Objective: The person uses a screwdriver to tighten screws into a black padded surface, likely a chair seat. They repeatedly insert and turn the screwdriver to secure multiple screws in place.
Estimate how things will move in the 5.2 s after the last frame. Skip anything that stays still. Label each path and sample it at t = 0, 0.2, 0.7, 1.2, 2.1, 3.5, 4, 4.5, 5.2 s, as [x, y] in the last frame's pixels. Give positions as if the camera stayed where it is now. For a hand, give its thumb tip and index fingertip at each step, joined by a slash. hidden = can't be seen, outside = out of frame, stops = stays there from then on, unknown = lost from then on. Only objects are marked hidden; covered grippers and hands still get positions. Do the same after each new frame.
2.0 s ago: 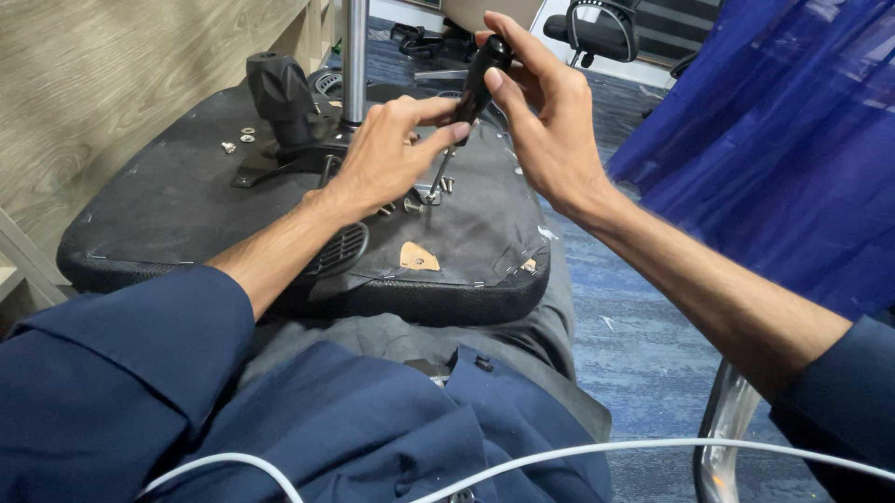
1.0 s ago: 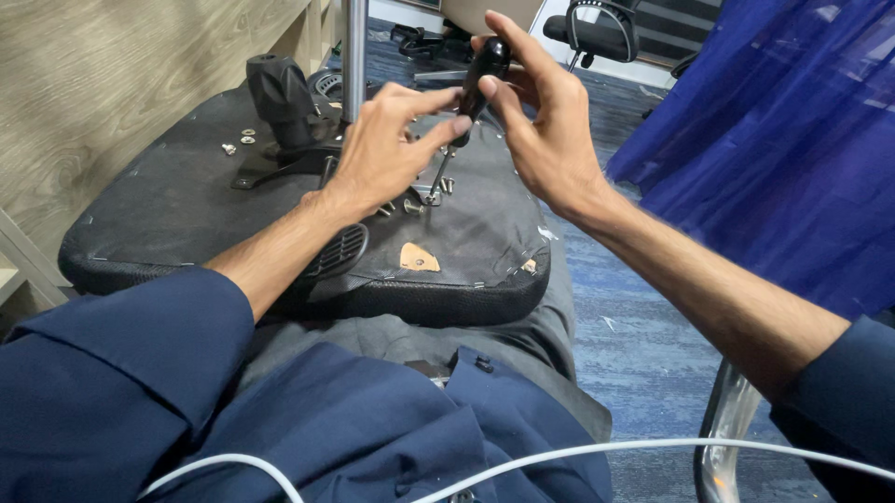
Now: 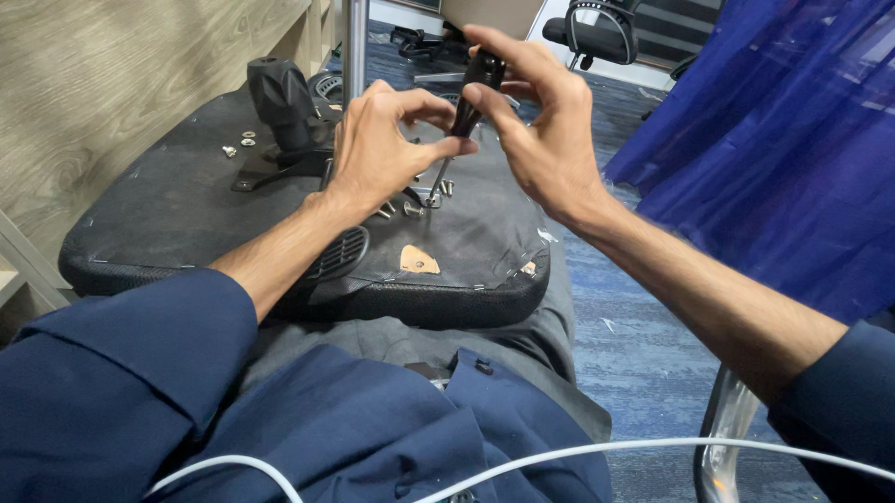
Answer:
left hand: [259, 204]/[229, 155] [262, 215]/[228, 171] [268, 217]/[228, 176] [262, 205]/[223, 163] [266, 237]/[208, 197] [267, 217]/[227, 174] [264, 231]/[214, 187] [256, 219]/[214, 175] [269, 236]/[224, 191]
right hand: [679, 186]/[701, 131] [655, 207]/[714, 173] [661, 198]/[717, 167] [635, 247]/[705, 215] [644, 217]/[707, 188] [636, 217]/[699, 189] [645, 223]/[713, 194] [659, 191]/[704, 149] [666, 204]/[728, 169]

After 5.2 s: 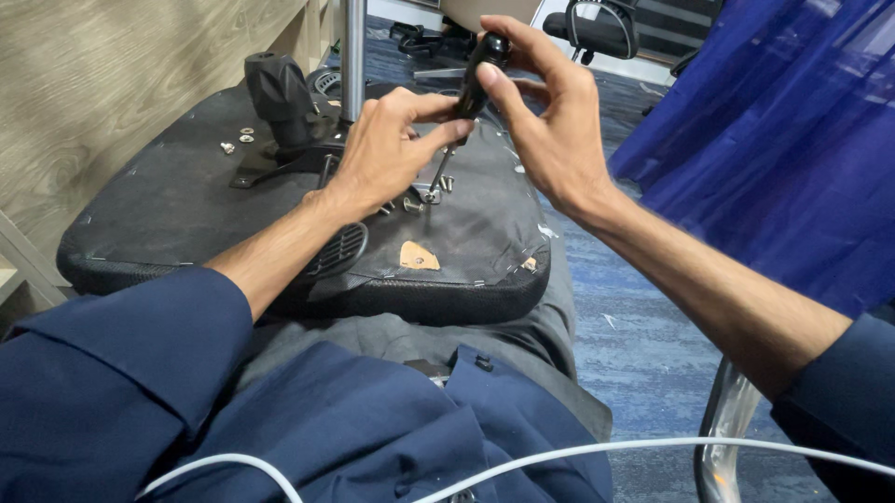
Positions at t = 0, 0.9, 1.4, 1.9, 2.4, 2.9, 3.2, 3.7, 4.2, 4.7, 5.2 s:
left hand: [266, 238]/[221, 194] [251, 178]/[248, 126] [248, 216]/[224, 160] [247, 208]/[219, 152] [249, 219]/[211, 166] [254, 219]/[218, 170] [260, 198]/[247, 149] [256, 209]/[233, 158] [264, 225]/[228, 179] [265, 243]/[203, 206] [265, 230]/[221, 183]
right hand: [665, 204]/[726, 170] [667, 169]/[690, 124] [660, 178]/[689, 133] [648, 179]/[670, 133] [659, 177]/[683, 130] [677, 202]/[706, 148] [658, 210]/[717, 176] [649, 204]/[708, 171] [629, 244]/[698, 211] [641, 234]/[715, 203] [660, 213]/[721, 178]

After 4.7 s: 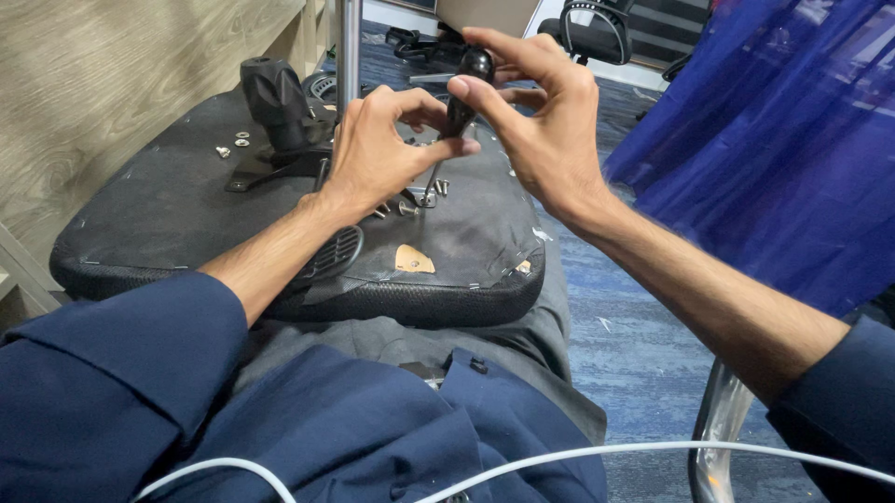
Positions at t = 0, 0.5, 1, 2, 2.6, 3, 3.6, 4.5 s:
left hand: [264, 243]/[202, 206] [263, 230]/[220, 182] [282, 204]/[296, 123] [261, 217]/[216, 180] [262, 220]/[217, 180] [287, 194]/[301, 109] [240, 183]/[235, 124] [253, 238]/[212, 187]
right hand: [639, 234]/[712, 204] [658, 214]/[718, 179] [638, 258]/[718, 230] [661, 229]/[729, 196] [658, 235]/[743, 208] [647, 251]/[730, 227] [680, 218]/[745, 185] [660, 242]/[742, 218]

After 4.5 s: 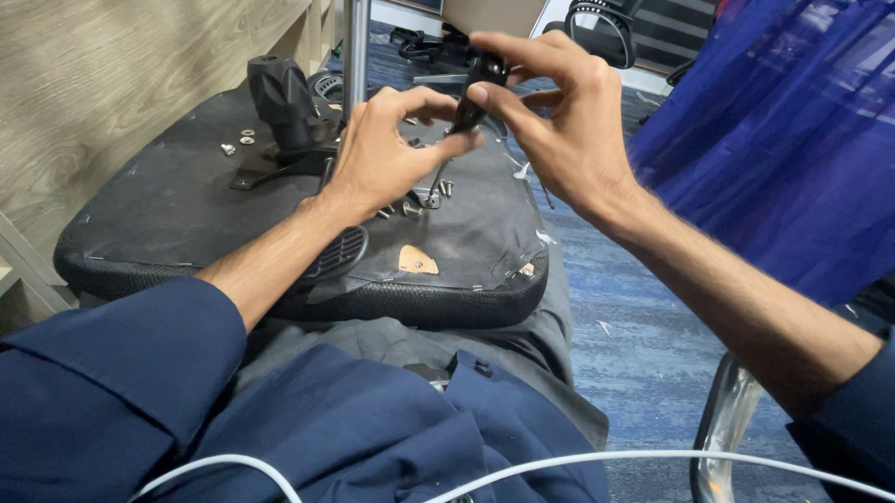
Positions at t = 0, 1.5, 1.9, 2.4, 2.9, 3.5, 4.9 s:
left hand: [257, 234]/[217, 182] [270, 289]/[194, 254] [263, 192]/[252, 140] [263, 236]/[205, 198] [269, 231]/[217, 190] [271, 233]/[222, 193] [265, 225]/[223, 177]
right hand: [665, 244]/[750, 220] [634, 252]/[703, 223] [654, 213]/[685, 171] [646, 216]/[675, 172] [648, 187]/[653, 137] [645, 202]/[673, 161] [648, 211]/[690, 170]

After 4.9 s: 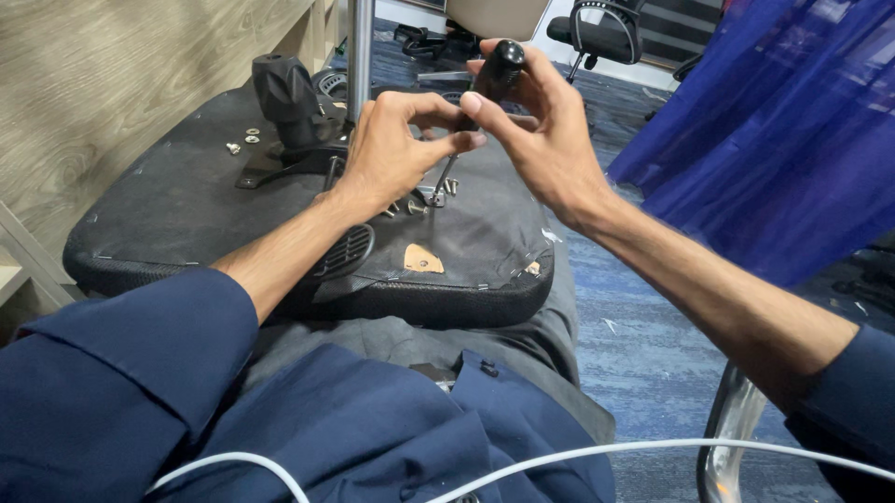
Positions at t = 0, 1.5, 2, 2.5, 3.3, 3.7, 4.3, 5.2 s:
left hand: [268, 224]/[226, 176] [283, 229]/[229, 192] [265, 208]/[229, 160] [279, 245]/[214, 213] [269, 209]/[238, 163] [269, 222]/[237, 174] [262, 213]/[227, 165] [272, 210]/[247, 163]
right hand: [651, 209]/[694, 168] [662, 218]/[711, 178] [649, 211]/[697, 177] [668, 210]/[726, 177] [668, 191]/[717, 155] [671, 208]/[728, 172] [664, 196]/[718, 164] [665, 201]/[710, 161]

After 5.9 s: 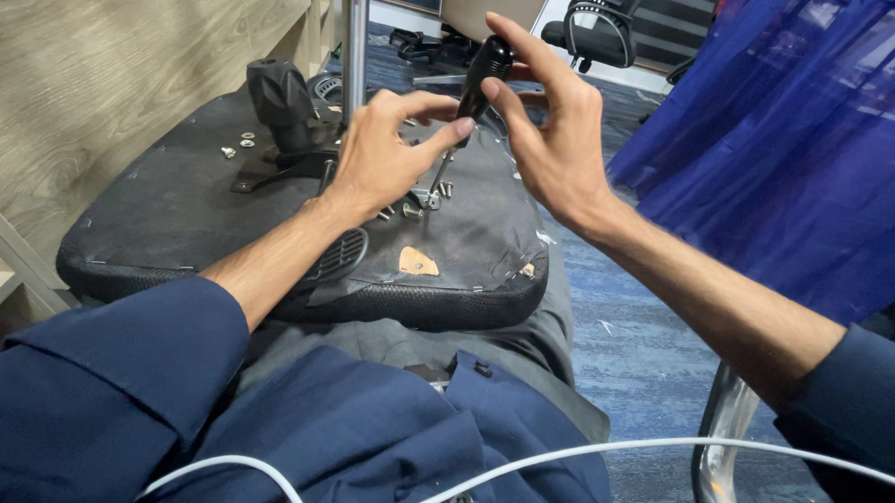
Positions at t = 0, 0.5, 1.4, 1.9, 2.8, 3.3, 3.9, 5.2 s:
left hand: [255, 199]/[231, 149] [252, 193]/[236, 143] [261, 210]/[228, 163] [267, 219]/[223, 174] [272, 221]/[237, 175] [259, 221]/[217, 175] [270, 236]/[212, 200] [261, 228]/[218, 183]
right hand: [667, 194]/[717, 162] [668, 206]/[721, 170] [689, 169]/[713, 115] [654, 223]/[722, 197] [655, 223]/[701, 170] [643, 228]/[714, 197] [653, 234]/[720, 200] [676, 168]/[698, 122]

